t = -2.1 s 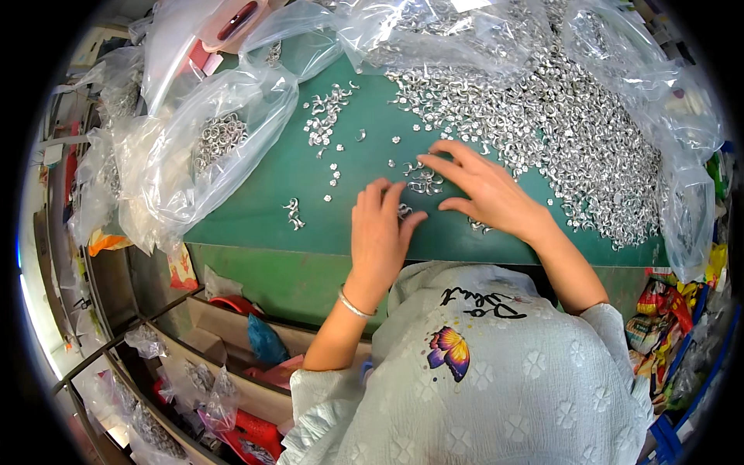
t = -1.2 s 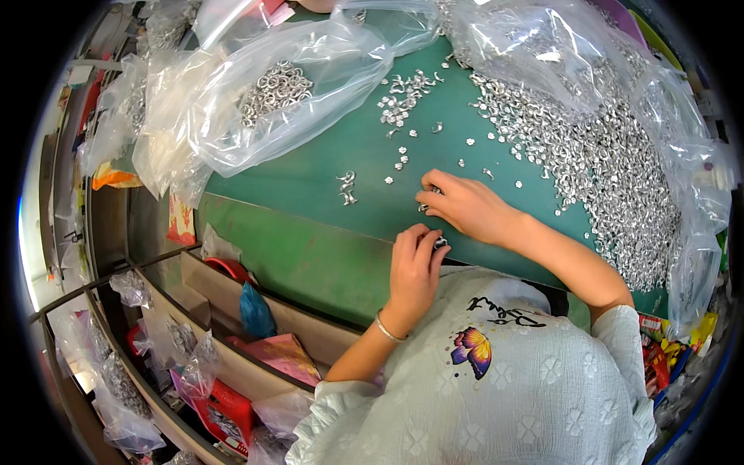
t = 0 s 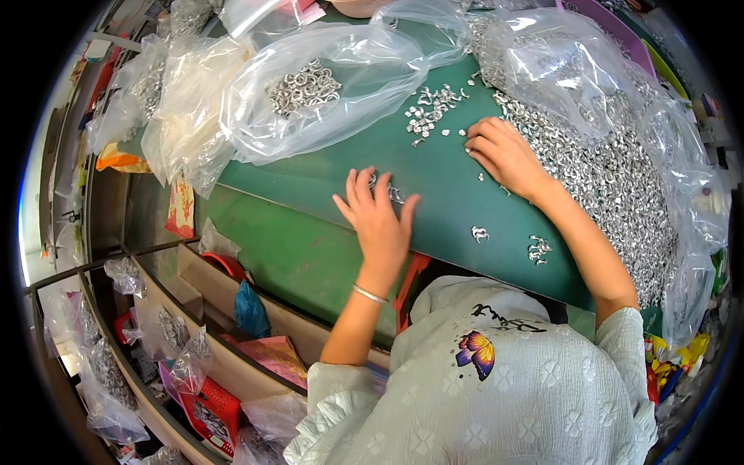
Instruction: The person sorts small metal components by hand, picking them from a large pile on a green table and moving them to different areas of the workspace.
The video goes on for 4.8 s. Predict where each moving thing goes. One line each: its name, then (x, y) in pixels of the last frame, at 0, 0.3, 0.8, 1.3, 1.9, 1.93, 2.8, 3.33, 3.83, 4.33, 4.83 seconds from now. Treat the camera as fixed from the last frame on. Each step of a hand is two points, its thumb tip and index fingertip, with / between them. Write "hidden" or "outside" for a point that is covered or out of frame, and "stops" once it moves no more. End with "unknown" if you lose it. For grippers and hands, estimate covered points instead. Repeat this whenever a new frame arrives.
bunch of curved silver metal parts: (384, 188) (369, 183) (342, 175) stops
handful of mixed silver metal parts: (431, 110) (431, 110) (431, 110) (431, 108) (500, 134) (499, 133) hidden hidden hidden hidden hidden
left hand: (412, 200)/(389, 178) (364, 167)/(349, 153) (392, 183)/(386, 161) (383, 182)/(356, 153) (414, 159)/(415, 136) (414, 157)/(415, 137) (410, 176)/(414, 158) (402, 173)/(402, 149) (421, 185)/(419, 181) (436, 202)/(434, 166) (422, 199)/(429, 178)
right hand: (471, 158)/(471, 149) (508, 176)/(507, 161) (491, 204)/(493, 198) (409, 149)/(400, 129) (501, 116)/(495, 103) (505, 112)/(499, 98) (456, 149)/(456, 145) (453, 158)/(444, 143) (470, 167)/(471, 160) (448, 146)/(444, 138) (469, 159)/(468, 150)

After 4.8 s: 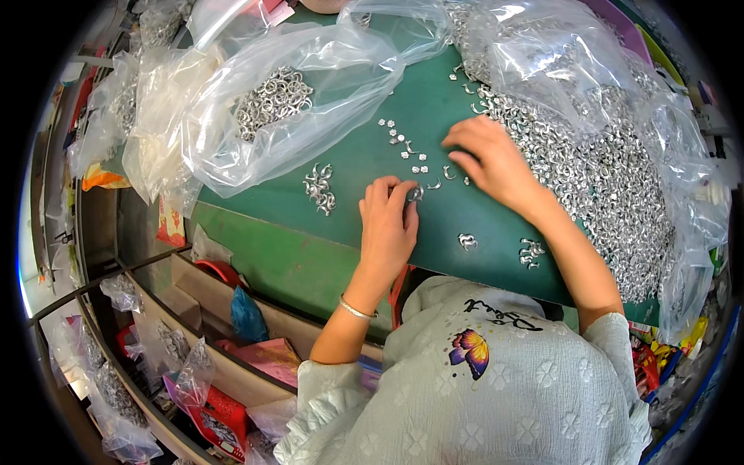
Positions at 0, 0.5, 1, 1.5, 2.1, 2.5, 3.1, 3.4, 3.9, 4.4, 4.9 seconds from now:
left hand: (407, 204)/(412, 182) (386, 211)/(387, 204) (511, 248)/(520, 240) (404, 199)/(397, 177) (437, 215)/(436, 205) (424, 225)/(427, 208) (434, 221)/(433, 203) (409, 237)/(420, 215) (407, 225)/(420, 210) (409, 226)/(421, 212) (414, 223)/(424, 211)
right hand: (455, 160)/(453, 151) (459, 178)/(453, 163) (521, 198)/(517, 186) (452, 191)/(456, 186) (449, 154)/(447, 143) (453, 162)/(457, 157) (470, 201)/(466, 190) (483, 159)/(484, 136) (462, 131)/(453, 115) (450, 154)/(448, 142) (437, 186)/(437, 178)

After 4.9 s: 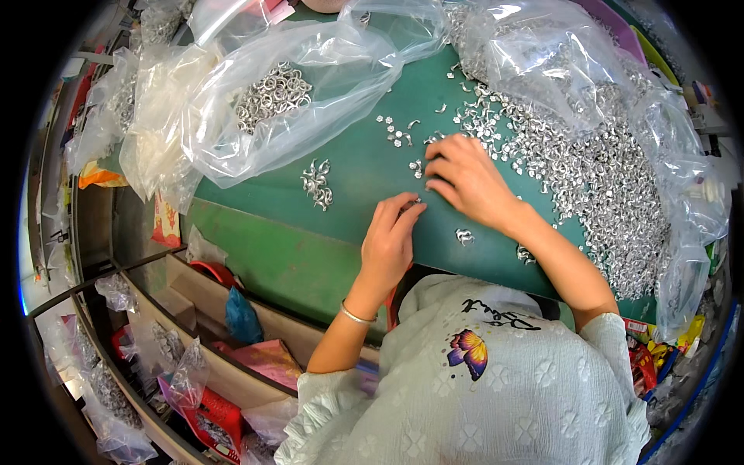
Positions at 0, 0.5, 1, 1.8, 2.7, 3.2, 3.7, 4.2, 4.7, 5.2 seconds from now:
left hand: (411, 219)/(421, 207) (413, 225)/(418, 207) (429, 218)/(421, 200) (424, 218)/(421, 205) (417, 228)/(431, 214) (414, 232)/(425, 214) (446, 225)/(445, 204) (428, 230)/(427, 217) (417, 224)/(422, 216) (423, 223)/(428, 214)
right hand: (433, 182)/(434, 174) (463, 151)/(457, 137) (464, 167)/(460, 151) (465, 195)/(465, 189) (436, 175)/(425, 157) (449, 197)/(449, 187) (430, 146)/(429, 142) (461, 194)/(457, 184) (465, 191)/(464, 183) (498, 201)/(497, 187)

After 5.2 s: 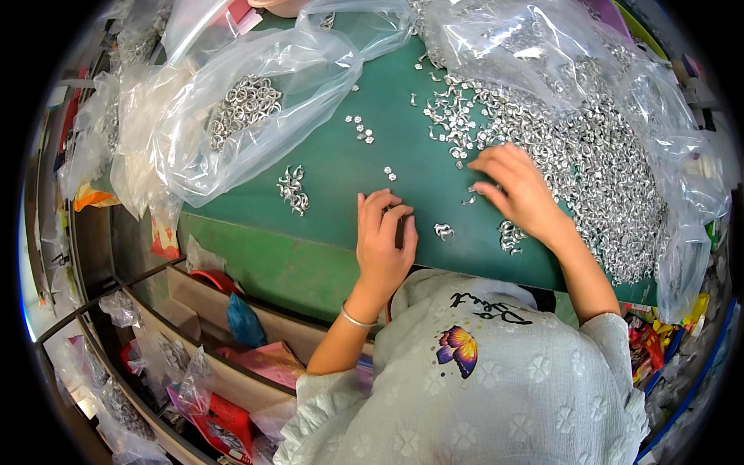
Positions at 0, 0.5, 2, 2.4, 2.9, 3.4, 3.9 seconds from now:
left hand: (404, 219)/(408, 210) (432, 234)/(437, 220) (440, 243)/(439, 217) (423, 140)/(436, 107) (409, 123)/(413, 100) (426, 158)/(433, 142) (423, 165)/(427, 151)
right hand: (479, 191)/(476, 177) (494, 209)/(491, 196) (508, 236)/(509, 224) (451, 166)/(441, 145) (492, 136)/(488, 121) (475, 152)/(468, 143) (491, 179)/(482, 168)

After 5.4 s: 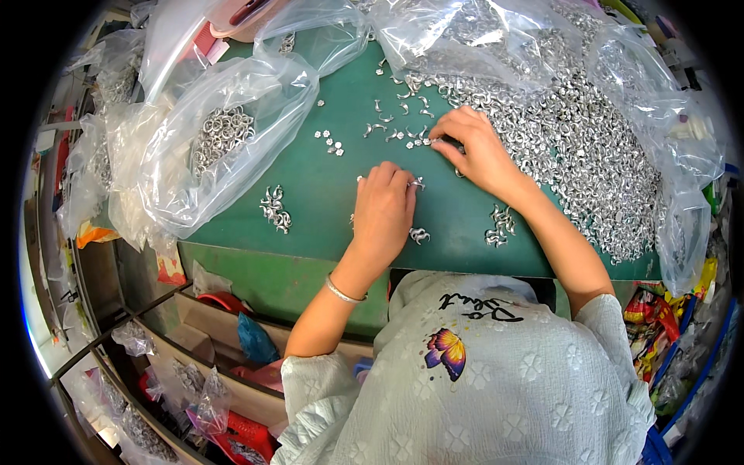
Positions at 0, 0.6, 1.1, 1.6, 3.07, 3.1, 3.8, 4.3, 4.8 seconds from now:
small bunch of silver metal hooks: (417, 183) (422, 189) (427, 191) stops
left hand: (411, 188)/(408, 183) (417, 195)/(414, 187) (401, 184)/(406, 161) (407, 184)/(407, 174) (399, 175)/(401, 165) (396, 173)/(398, 163) (428, 197)/(431, 178) (399, 197)/(403, 178) (424, 209)/(422, 181)
right hand: (439, 146)/(439, 137) (441, 180)/(440, 163) (446, 150)/(442, 143) (402, 119)/(396, 109) (390, 99)/(389, 95) (389, 99)/(389, 95) (424, 110)/(417, 97) (436, 144)/(437, 138) (447, 193)/(435, 182)

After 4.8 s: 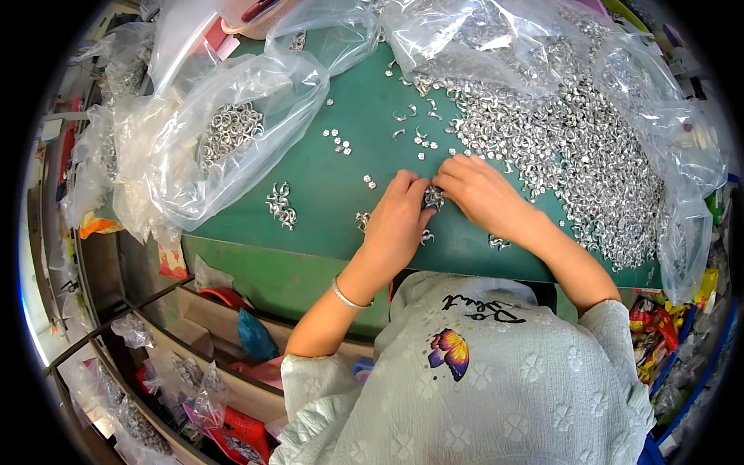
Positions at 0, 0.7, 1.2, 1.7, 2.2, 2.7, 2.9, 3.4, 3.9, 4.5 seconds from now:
small bunch of silver metal hooks: (434, 198) (488, 225) (500, 229) stops
left hand: (429, 210)/(428, 182) (477, 228)/(481, 213) (427, 185)/(428, 160) (399, 141)/(399, 134) (361, 204)/(359, 196) (398, 224)/(396, 211) (389, 223)/(396, 208) (408, 216)/(410, 196) (397, 193)/(396, 166) (387, 215)/(389, 205)
right hand: (452, 195)/(440, 184) (495, 225)/(490, 217) (492, 180)/(489, 163) (465, 170)/(461, 164) (403, 196)/(400, 193) (410, 157)/(407, 146) (400, 147)/(398, 135) (401, 115)/(402, 103) (434, 121)/(435, 108) (422, 142)/(423, 132)

